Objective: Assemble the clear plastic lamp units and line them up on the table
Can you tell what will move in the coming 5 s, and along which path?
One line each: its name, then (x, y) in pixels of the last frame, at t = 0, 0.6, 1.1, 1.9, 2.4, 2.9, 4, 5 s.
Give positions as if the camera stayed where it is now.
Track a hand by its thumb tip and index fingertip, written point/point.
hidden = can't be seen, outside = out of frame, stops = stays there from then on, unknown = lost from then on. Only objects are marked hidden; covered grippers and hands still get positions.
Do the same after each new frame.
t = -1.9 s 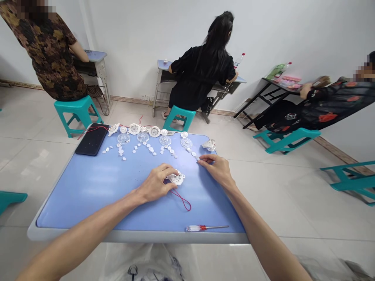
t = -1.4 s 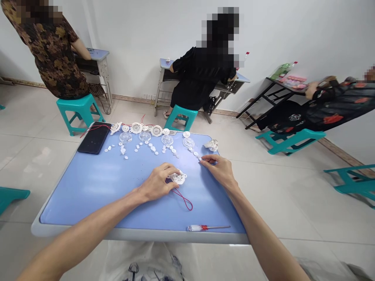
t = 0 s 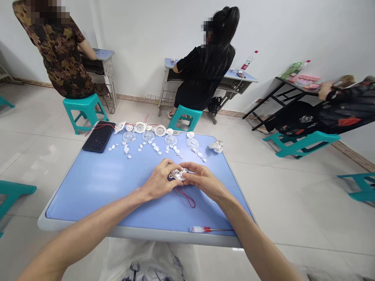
right hand: (183, 174)/(179, 167) (185, 174)/(179, 167) (185, 174)/(180, 167) (187, 174)/(187, 169) (181, 177)/(180, 176) (182, 177)/(180, 176) (183, 177)/(179, 175) (191, 150)/(192, 151)

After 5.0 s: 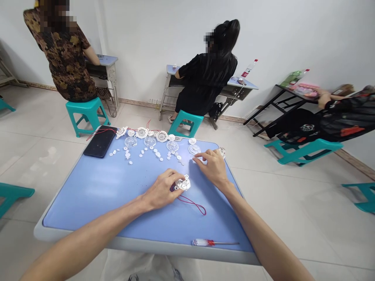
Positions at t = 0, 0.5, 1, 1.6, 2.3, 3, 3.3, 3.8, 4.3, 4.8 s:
right hand: (194, 157)/(194, 158) (193, 157)/(194, 158) (193, 156)/(194, 158) (192, 157)/(190, 154) (193, 157)/(189, 156) (197, 158)/(194, 158) (192, 176)/(192, 176) (182, 184)/(183, 184) stops

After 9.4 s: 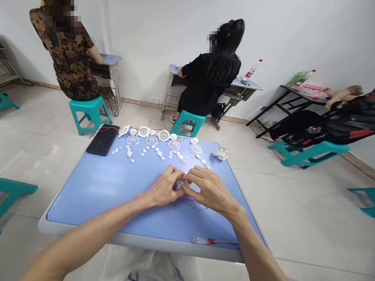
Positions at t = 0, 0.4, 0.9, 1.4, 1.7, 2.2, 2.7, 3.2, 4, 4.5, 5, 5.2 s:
right hand: (184, 184)/(185, 185) (183, 183)/(185, 183) (186, 181)/(185, 180) (195, 159)/(195, 158) (192, 158)/(191, 156) (192, 158)/(189, 156) (193, 158)/(190, 156) (193, 158)/(190, 155) (195, 179)/(194, 179) (191, 186)/(188, 181) stops

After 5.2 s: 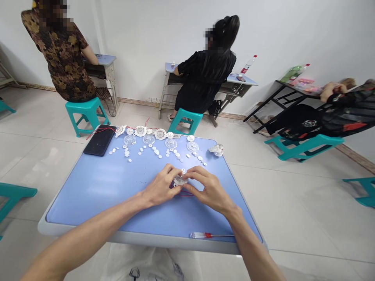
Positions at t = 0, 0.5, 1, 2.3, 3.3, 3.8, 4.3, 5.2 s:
right hand: (186, 184)/(182, 179) (185, 183)/(181, 182) (185, 183)/(182, 183) (184, 183)/(182, 185) (186, 184)/(182, 183) (185, 183)/(183, 183) (188, 180)/(187, 180) (189, 157)/(188, 157)

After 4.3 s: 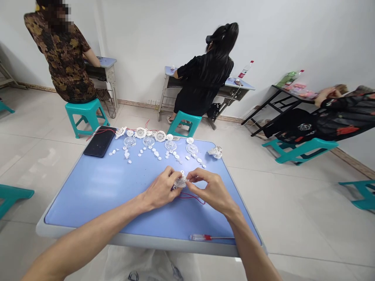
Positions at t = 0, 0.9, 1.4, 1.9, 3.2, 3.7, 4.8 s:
clear round plastic cover: (192, 149) (192, 149) (192, 149) (192, 149) (191, 148) (192, 149) (183, 178)
right hand: (188, 182)/(187, 182) (189, 159)/(188, 159) (188, 160)/(187, 158) (188, 160)/(186, 159) (188, 158)/(185, 158) (194, 157)/(190, 144) (181, 188)/(177, 172)

